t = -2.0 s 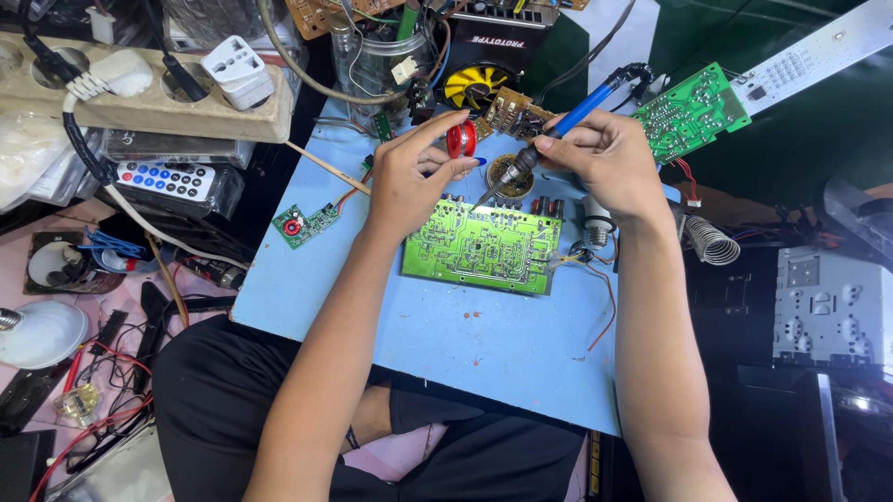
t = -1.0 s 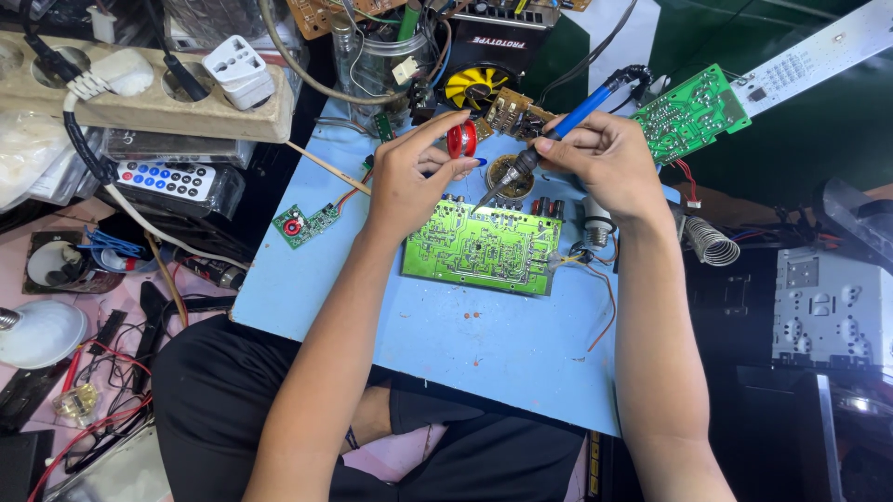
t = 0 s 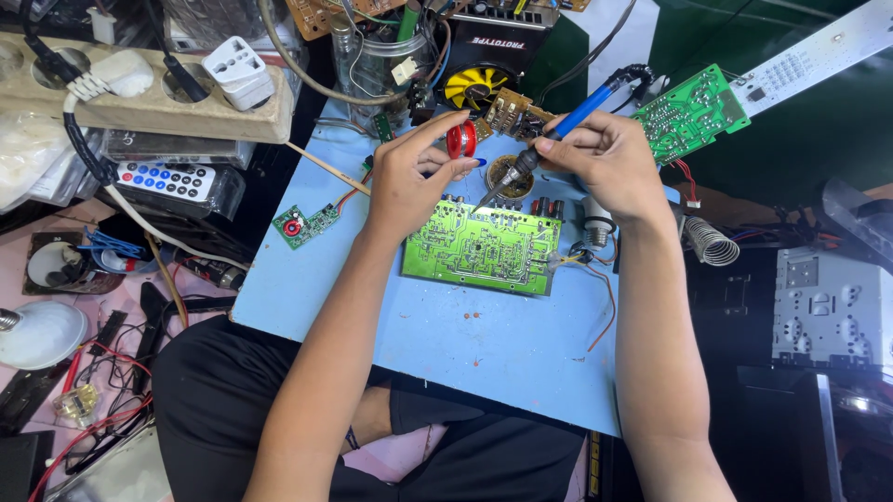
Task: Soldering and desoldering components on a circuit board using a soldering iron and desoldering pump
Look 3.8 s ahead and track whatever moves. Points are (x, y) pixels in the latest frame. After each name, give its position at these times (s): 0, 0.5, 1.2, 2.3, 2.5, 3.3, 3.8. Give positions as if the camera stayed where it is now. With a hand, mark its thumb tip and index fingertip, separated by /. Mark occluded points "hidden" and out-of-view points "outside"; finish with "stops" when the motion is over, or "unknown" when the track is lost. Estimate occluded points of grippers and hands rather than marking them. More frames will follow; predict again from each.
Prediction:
blue soldering iron: (555, 134) (571, 129) (581, 137) (569, 144) stops
red solder wire spool: (460, 139) (466, 150) (473, 150) (477, 174) stops
left hand: (468, 159)/(465, 120) (475, 174)/(473, 133) (479, 161)/(477, 141) (491, 192)/(488, 158) stops
right hand: (537, 147)/(545, 130) (554, 138)/(563, 126) (566, 153)/(571, 135) (548, 160)/(557, 150) stops

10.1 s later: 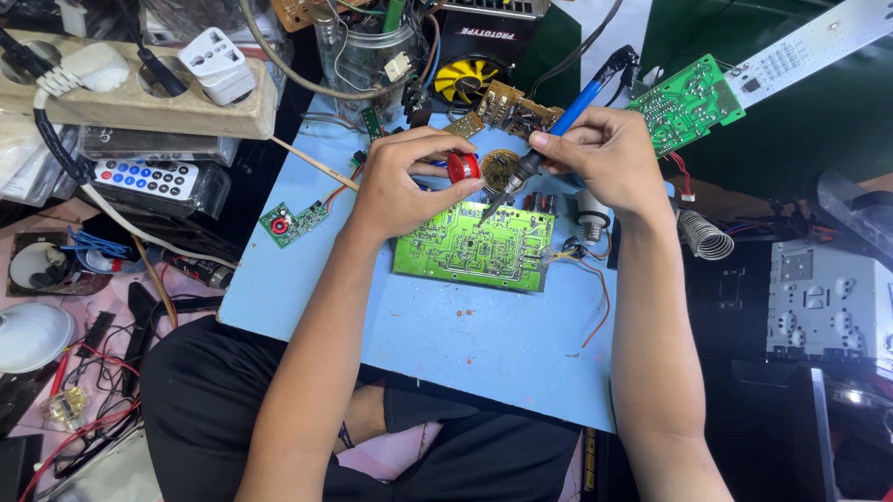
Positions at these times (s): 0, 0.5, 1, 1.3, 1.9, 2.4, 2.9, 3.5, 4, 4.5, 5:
blue soldering iron: (553, 134) (553, 134) (551, 135) (552, 138) (558, 141) (560, 140) (571, 131) (579, 128) stops
red solder wire spool: (463, 167) (462, 167) (464, 167) (463, 167) (463, 168) (464, 168) (462, 149) (466, 157) (465, 162) (461, 150) (466, 146)
left hand: (477, 185)/(474, 151) (477, 185)/(474, 151) (478, 184)/(475, 151) (478, 185)/(474, 151) (479, 185)/(475, 152) (477, 185)/(474, 152) (469, 162)/(478, 140) (468, 177)/(479, 136) (468, 168)/(480, 143) (465, 161)/(472, 134) (463, 155)/(474, 128)
right hand: (535, 141)/(549, 141) (534, 141)/(548, 139) (532, 146)/(543, 138) (534, 148)/(540, 135) (542, 155)/(544, 134) (545, 154)/(547, 131) (557, 141)/(561, 120) (564, 134)/(571, 112) stops

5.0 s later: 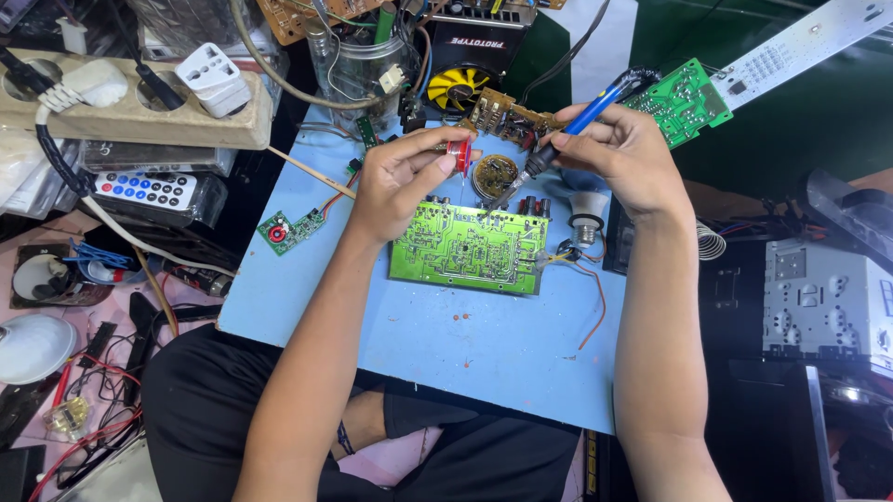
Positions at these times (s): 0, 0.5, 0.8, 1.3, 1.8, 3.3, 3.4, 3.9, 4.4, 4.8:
blue soldering iron: (567, 132) (583, 126) (607, 124) (632, 114) (622, 121) (622, 114) (623, 110) (616, 138) (629, 130) (626, 132)
red solder wire spool: (458, 153) (495, 144) (576, 95) (628, 90) (577, 58) (503, 137) (501, 138) (533, 96) (608, 56) (593, 39)
left hand: (454, 162)/(465, 136) (501, 172)/(496, 126) (570, 118)/(593, 71) (616, 120)/(644, 75) (561, 76)/(598, 28) (501, 152)/(521, 131) (502, 162)/(517, 130) (552, 125)/(554, 60) (628, 86)/(625, 12) (615, 72)/outside
right hand: (550, 139)/(557, 117) (561, 130)/(571, 115) (579, 129)/(596, 116) (604, 113)/(617, 94) (596, 124)/(597, 126) (604, 111)/(622, 95) (603, 109)/(622, 98) (584, 145)/(598, 121) (603, 123)/(612, 109) (597, 134)/(605, 123)

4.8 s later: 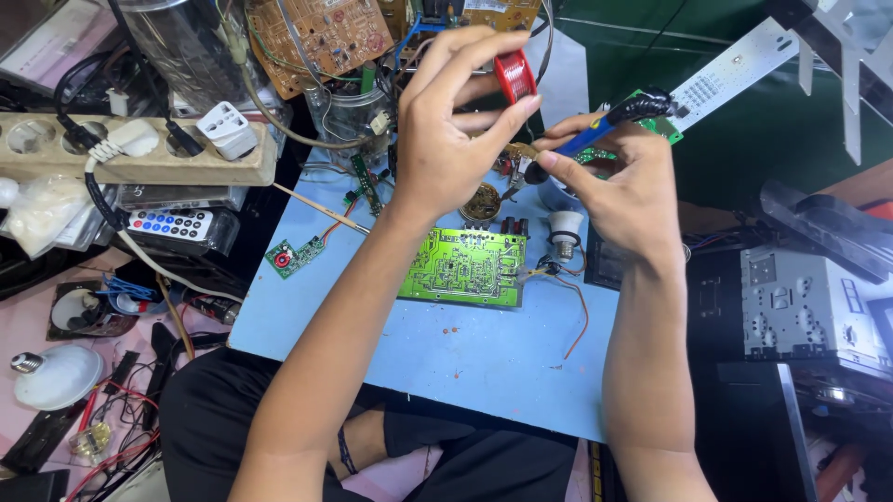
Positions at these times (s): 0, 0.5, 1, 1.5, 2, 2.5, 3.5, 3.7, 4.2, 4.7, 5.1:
blue soldering iron: (565, 151) (561, 145) (564, 149) (549, 161) (573, 151) (557, 146) (533, 150) (533, 156) (526, 165) (513, 165) (508, 167)
red solder wire spool: (515, 77) (526, 97) (521, 91) (504, 52) (490, 141) (446, 175) (419, 182) (420, 187) (429, 197) stops
left hand: (538, 101)/(526, 43) (542, 119)/(537, 70) (538, 112)/(532, 66) (528, 76)/(517, 29) (498, 160)/(502, 119) (460, 187)/(459, 159) (434, 199)/(420, 164) (434, 202)/(423, 169) (439, 214)/(436, 177) stops
right hand: (540, 154)/(548, 144) (539, 139)/(553, 129) (539, 149)/(557, 130) (521, 166)/(538, 150) (552, 155)/(575, 135) (545, 140)/(564, 136) (523, 164)/(531, 140) (525, 162)/(528, 154) (514, 168)/(518, 162) (496, 173)/(522, 180) (492, 175)/(508, 173)

